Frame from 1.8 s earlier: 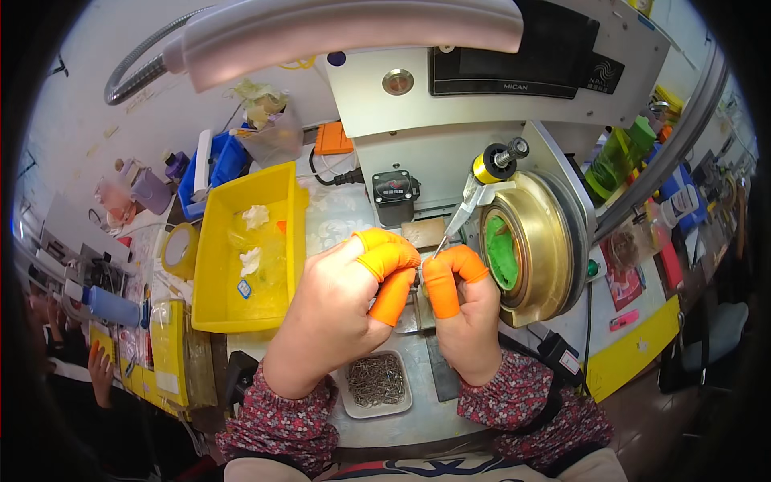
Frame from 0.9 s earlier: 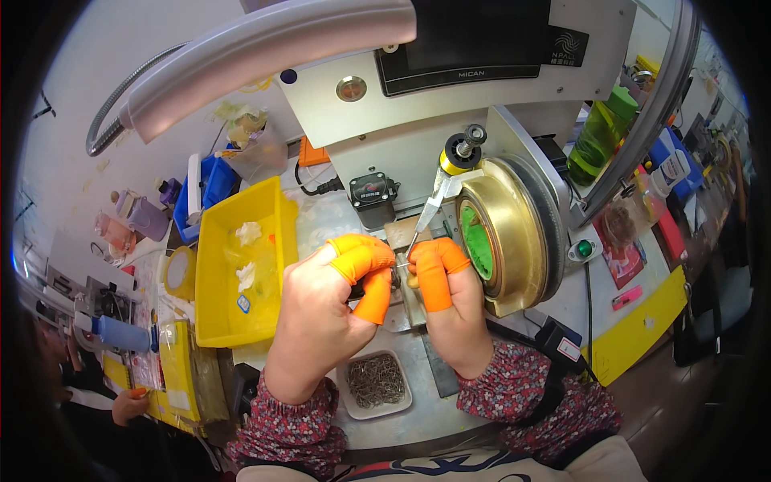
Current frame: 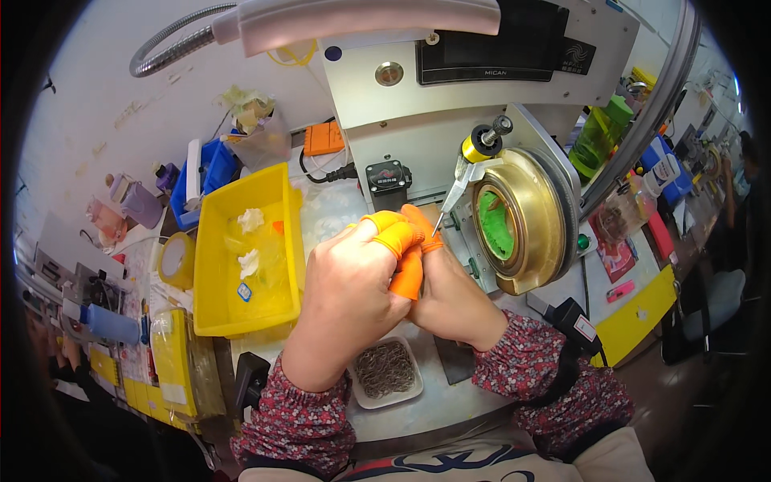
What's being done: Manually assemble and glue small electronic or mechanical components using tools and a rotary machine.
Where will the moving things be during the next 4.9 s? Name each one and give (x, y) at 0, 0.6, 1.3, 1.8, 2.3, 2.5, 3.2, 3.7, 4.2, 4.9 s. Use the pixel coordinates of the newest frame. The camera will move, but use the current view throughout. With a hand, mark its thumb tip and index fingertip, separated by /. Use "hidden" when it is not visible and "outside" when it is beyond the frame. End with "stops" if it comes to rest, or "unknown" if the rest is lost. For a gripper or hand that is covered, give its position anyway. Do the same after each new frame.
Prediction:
left hand: (403, 253)/(411, 236) (398, 255)/(399, 227) (369, 299)/(351, 302) (366, 284)/(362, 275) (339, 267)/(333, 246) (314, 325)/(310, 290) (229, 325)/(222, 309) (380, 372)/(402, 378) (483, 437)/(515, 424) (501, 456)/(515, 453)
right hand: (388, 284)/(407, 213) (366, 275)/(391, 217) (517, 398)/(516, 390) (522, 382)/(524, 376) (524, 378)/(525, 371) (538, 376)/(541, 367) (674, 123)/(667, 112) (590, 266)/(592, 253) outside (543, 444)/(540, 347)

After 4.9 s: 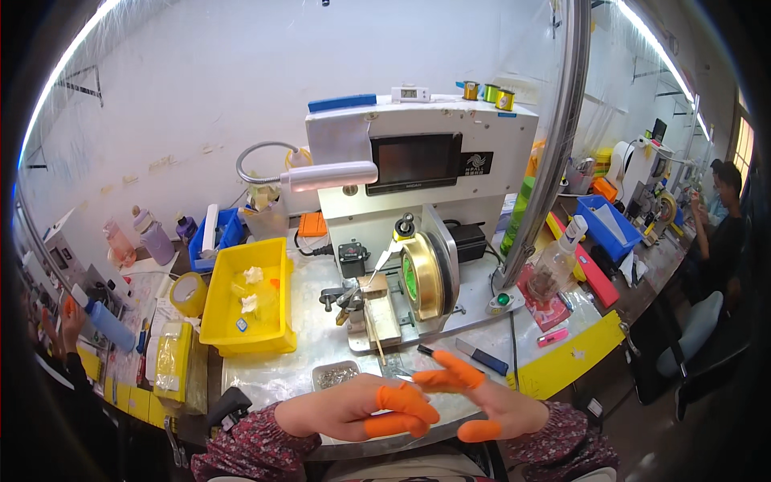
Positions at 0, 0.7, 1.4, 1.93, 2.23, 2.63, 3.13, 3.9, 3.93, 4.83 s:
left hand: (409, 421)/(422, 422) (406, 300)/(415, 280) (398, 326)/(401, 310) (316, 306)/(315, 296) (314, 304)/(316, 297) (321, 322)/(322, 315) (315, 323)/(316, 320) (300, 303)/(301, 285) (295, 299)/(296, 280) (369, 292)/(383, 278)
right hand: (453, 428)/(443, 354) (471, 284)/(471, 281) (472, 285)/(470, 280) (481, 276)/(480, 274) (486, 278)/(485, 275) (480, 284)/(477, 280) (543, 252)/(541, 248) (517, 312)/(529, 290) (492, 344)/(502, 322) (377, 285)/(373, 274)

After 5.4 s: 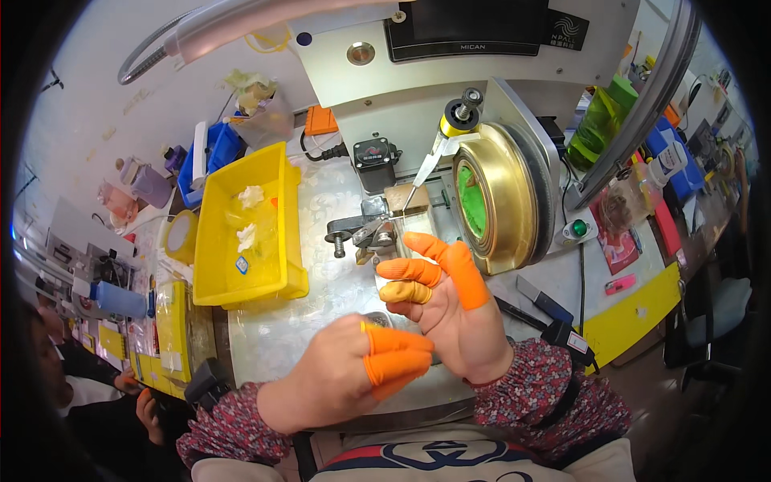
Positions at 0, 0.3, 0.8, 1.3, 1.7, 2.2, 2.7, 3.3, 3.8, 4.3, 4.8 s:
thin wooden stick: (414, 286) (414, 286) (414, 286) (414, 286) (414, 286) (451, 276) (452, 302) (416, 267) (417, 284) stops
left hand: (413, 373)/(427, 358) (355, 304)/(370, 283) (394, 213)/(411, 194) (404, 351)/(412, 342) (426, 374)/(431, 365) (429, 360)/(432, 351) (429, 362)/(430, 352) (426, 362)/(431, 352) (427, 374)/(431, 360) (257, 199)/(273, 193) (290, 235)/(295, 219)
right hand: (447, 253)/(410, 238) (408, 234)/(395, 233) (394, 193)/(387, 184) (440, 322)/(417, 285) (447, 328)/(426, 303) (490, 389)/(489, 377) (471, 373)/(469, 358) (436, 335)/(422, 295) (450, 355)/(443, 323) (470, 355)/(464, 336) (452, 341)/(445, 318)

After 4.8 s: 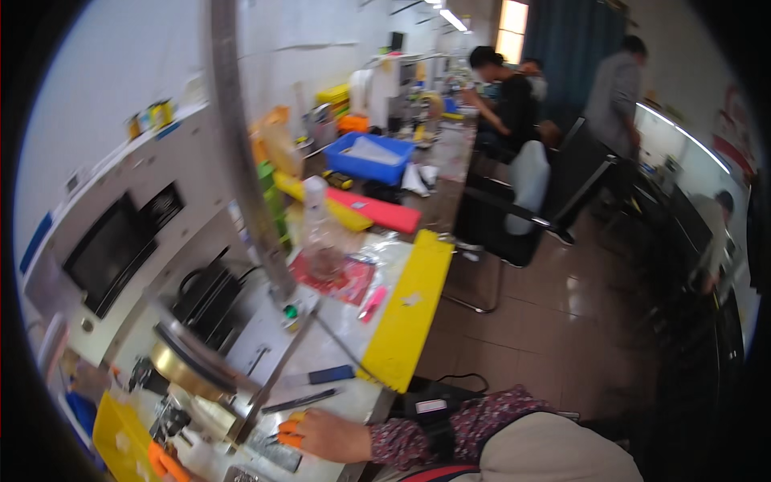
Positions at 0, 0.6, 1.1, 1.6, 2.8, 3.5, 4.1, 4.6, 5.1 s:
metal thread snips: (270, 447) (270, 447) (270, 447) (270, 447) (279, 455) (197, 461) (179, 427) (179, 425) (291, 457)
left hand: (158, 451)/(153, 438) (190, 407)/(185, 394) (172, 449)/(167, 441) unknown
right hand: (302, 447)/(282, 437) (282, 442)/(279, 436) (297, 440)/(281, 432) (316, 442)/(297, 436) (315, 445)/(297, 439) (226, 454)/(232, 476) (201, 406)/(197, 446) (198, 406)/(200, 440) (317, 462)/(319, 448)

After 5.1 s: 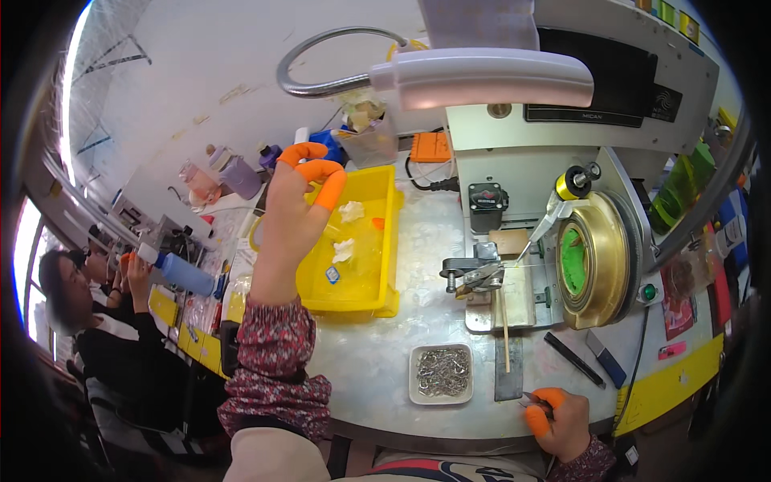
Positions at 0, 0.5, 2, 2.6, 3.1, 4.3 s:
metal thread snips: (540, 405) (538, 406) (533, 378) (544, 268) (552, 276) (567, 370)
small metal hook with thread: (508, 261) (508, 261) (508, 261) (508, 261) (513, 266) (518, 369)
left hand: (335, 183)/(331, 174) (312, 209)/(309, 191) (375, 285)/(378, 258) (448, 265)/(455, 259) (497, 286)/(501, 267) (492, 383)/(516, 367)
right hand: (522, 412)/(532, 401) (525, 410)/(533, 397) (500, 372)/(501, 348) (516, 262)/(510, 264) (521, 272)/(514, 273) (526, 374)/(523, 362)

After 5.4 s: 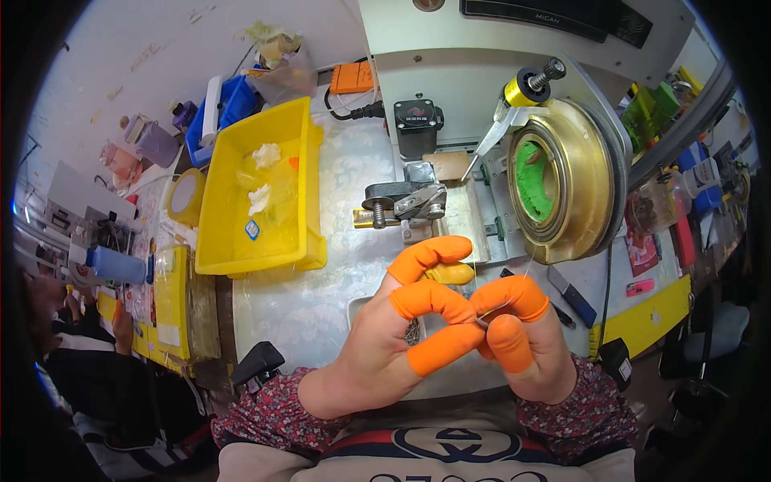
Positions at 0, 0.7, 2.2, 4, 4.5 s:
white glue squeeze bottle: (699, 177) (699, 177) (588, 415) (709, 176) (700, 177)
left hand: (473, 344)/(467, 320) (468, 331)/(476, 323) (456, 337)/(481, 320) (425, 311)/(417, 316) (447, 307)/(432, 306)
right hand: (480, 329)/(469, 307) (506, 325)/(516, 298) (631, 449)/(632, 375) (716, 168)/(726, 165) (570, 287)/(578, 264)

